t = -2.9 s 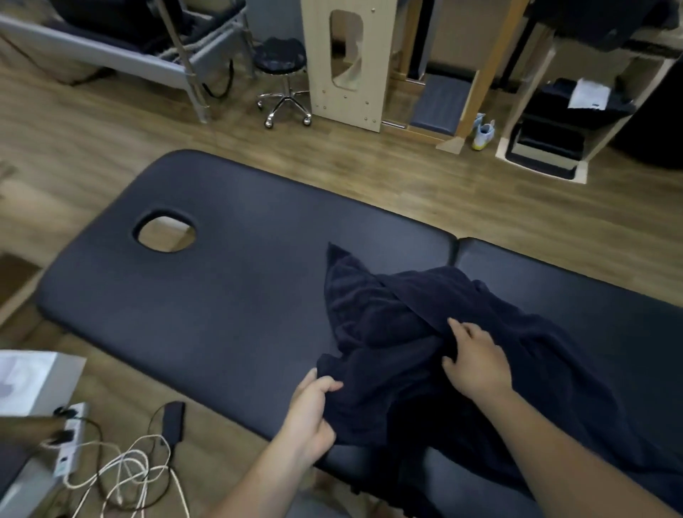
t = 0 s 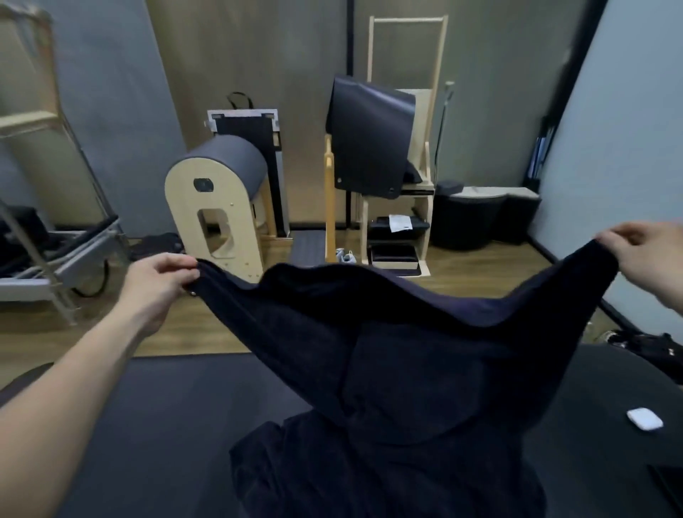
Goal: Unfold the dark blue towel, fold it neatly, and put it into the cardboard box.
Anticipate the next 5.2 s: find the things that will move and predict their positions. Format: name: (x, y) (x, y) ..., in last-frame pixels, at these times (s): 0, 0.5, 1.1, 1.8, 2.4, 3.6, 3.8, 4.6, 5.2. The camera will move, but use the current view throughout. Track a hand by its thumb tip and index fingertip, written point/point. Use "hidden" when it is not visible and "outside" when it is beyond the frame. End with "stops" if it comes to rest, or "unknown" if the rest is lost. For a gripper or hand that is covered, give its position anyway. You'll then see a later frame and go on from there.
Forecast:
dark blue towel: (400, 390) (411, 417) (378, 404) (384, 307) (372, 42) outside outside outside (370, 402)
left hand: (197, 272)/(197, 264) (225, 239)/(235, 231) (388, 223)/(388, 217) outside outside unknown
right hand: (582, 255)/(577, 258) (523, 227)/(500, 225) (377, 217)/(392, 207) (410, 323)/(402, 317) outside unknown

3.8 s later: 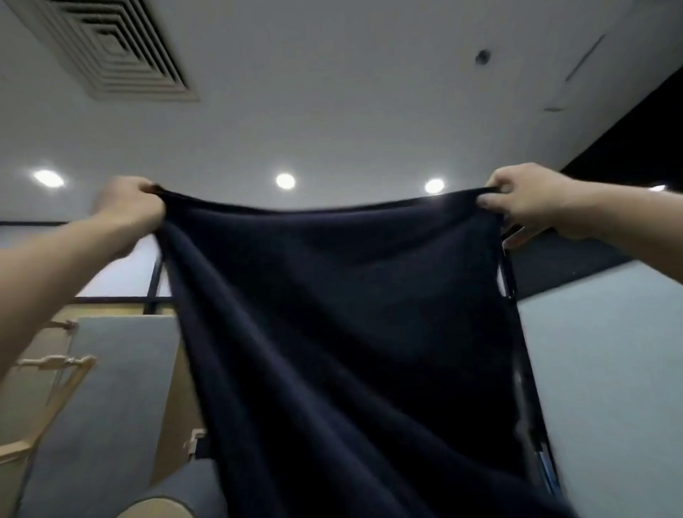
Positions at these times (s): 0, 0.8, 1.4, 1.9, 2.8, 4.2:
dark blue towel: (357, 368) (340, 394) outside hidden hidden hidden
left hand: (154, 216)/(164, 213) (156, 237)/(167, 241) outside outside unknown
right hand: (469, 203)/(478, 213) (503, 236)/(512, 243) outside outside unknown

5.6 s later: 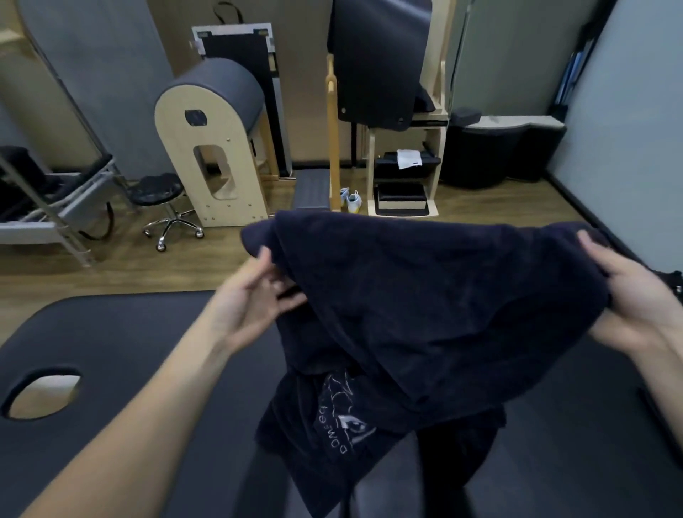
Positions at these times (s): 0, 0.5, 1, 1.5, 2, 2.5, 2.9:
dark blue towel: (411, 342) (431, 360) (423, 371) (427, 389) (401, 356) (403, 94) outside
left hand: (280, 247)/(297, 250) (350, 348)/(358, 336) (305, 346)/(299, 342) (355, 427)/(367, 423) (297, 230)/(298, 226) outside unknown
right hand: (567, 232)/(525, 242) (548, 222)/(531, 220) (565, 254)/(550, 250) (558, 262)/(530, 255) (531, 238)/(523, 247) outside outside

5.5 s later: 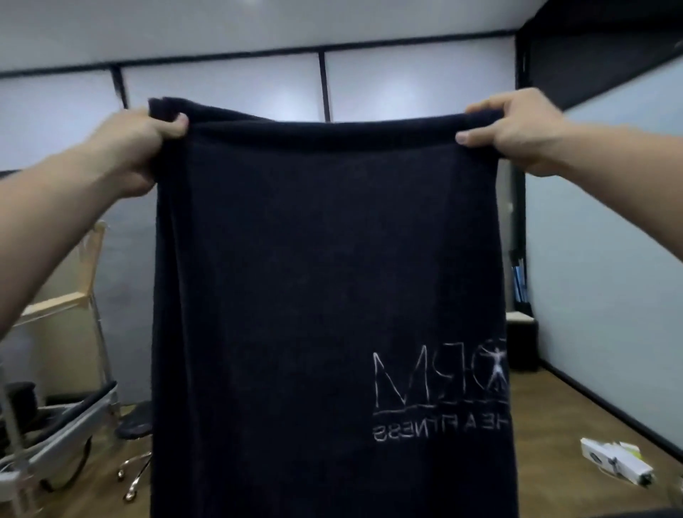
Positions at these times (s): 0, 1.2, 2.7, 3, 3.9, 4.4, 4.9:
dark blue towel: (333, 315) (345, 295) outside outside outside outside outside
left hand: (192, 118)/(198, 119) (216, 174)/(219, 175) outside unknown
right hand: (451, 139)/(455, 114) (431, 166)/(429, 156) outside unknown

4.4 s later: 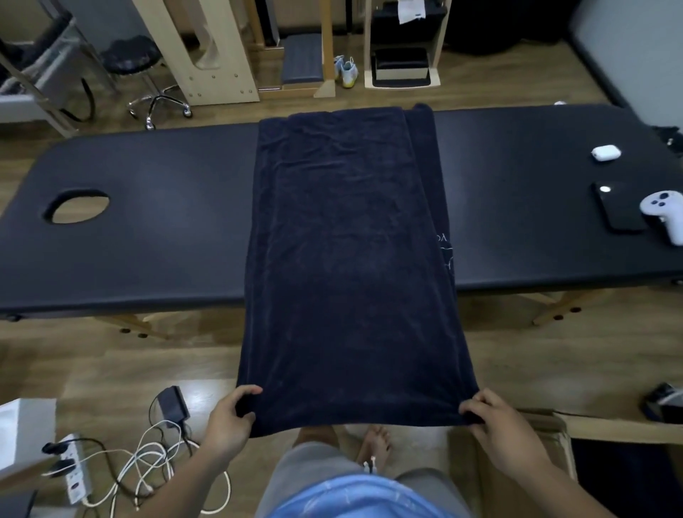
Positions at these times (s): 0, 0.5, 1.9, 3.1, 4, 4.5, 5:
dark blue towel: (354, 267) (351, 253) (346, 203) (349, 193) (343, 181) (343, 183) (341, 187)
left hand: (246, 422)/(261, 396) (230, 427)/(250, 396) (257, 279)/(250, 270) (268, 198)/(258, 198) (265, 136)/(259, 134) (266, 145)/(258, 142) (261, 146)/(255, 144)
right hand: (471, 431)/(456, 417) (466, 420)/(453, 397) (429, 283)/(437, 271) (395, 157)/(395, 160) (392, 146)/(391, 147) (390, 149)/(396, 151) (392, 152)/(398, 153)

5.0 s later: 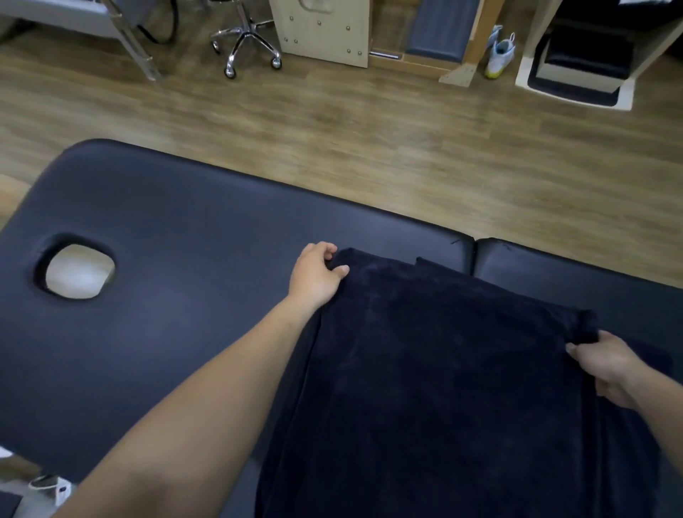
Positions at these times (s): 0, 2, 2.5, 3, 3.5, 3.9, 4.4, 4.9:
dark blue towel: (454, 401) (516, 441) (492, 426) (492, 419) (495, 417) (480, 416) (481, 420) (486, 426)
left hand: (346, 265)/(338, 253) (397, 271)/(397, 274) (402, 291)/(404, 288) (421, 283)/(412, 287) (440, 353)/(437, 350) (400, 280)/(387, 270) (388, 270)/(388, 265) (433, 298)/(433, 283)
right hand: (564, 347)/(571, 339) outside (536, 327)/(534, 312) (444, 307)/(444, 298) (457, 318)/(461, 319) (443, 319)/(443, 311) (428, 318)/(425, 305) (424, 294)/(435, 288)

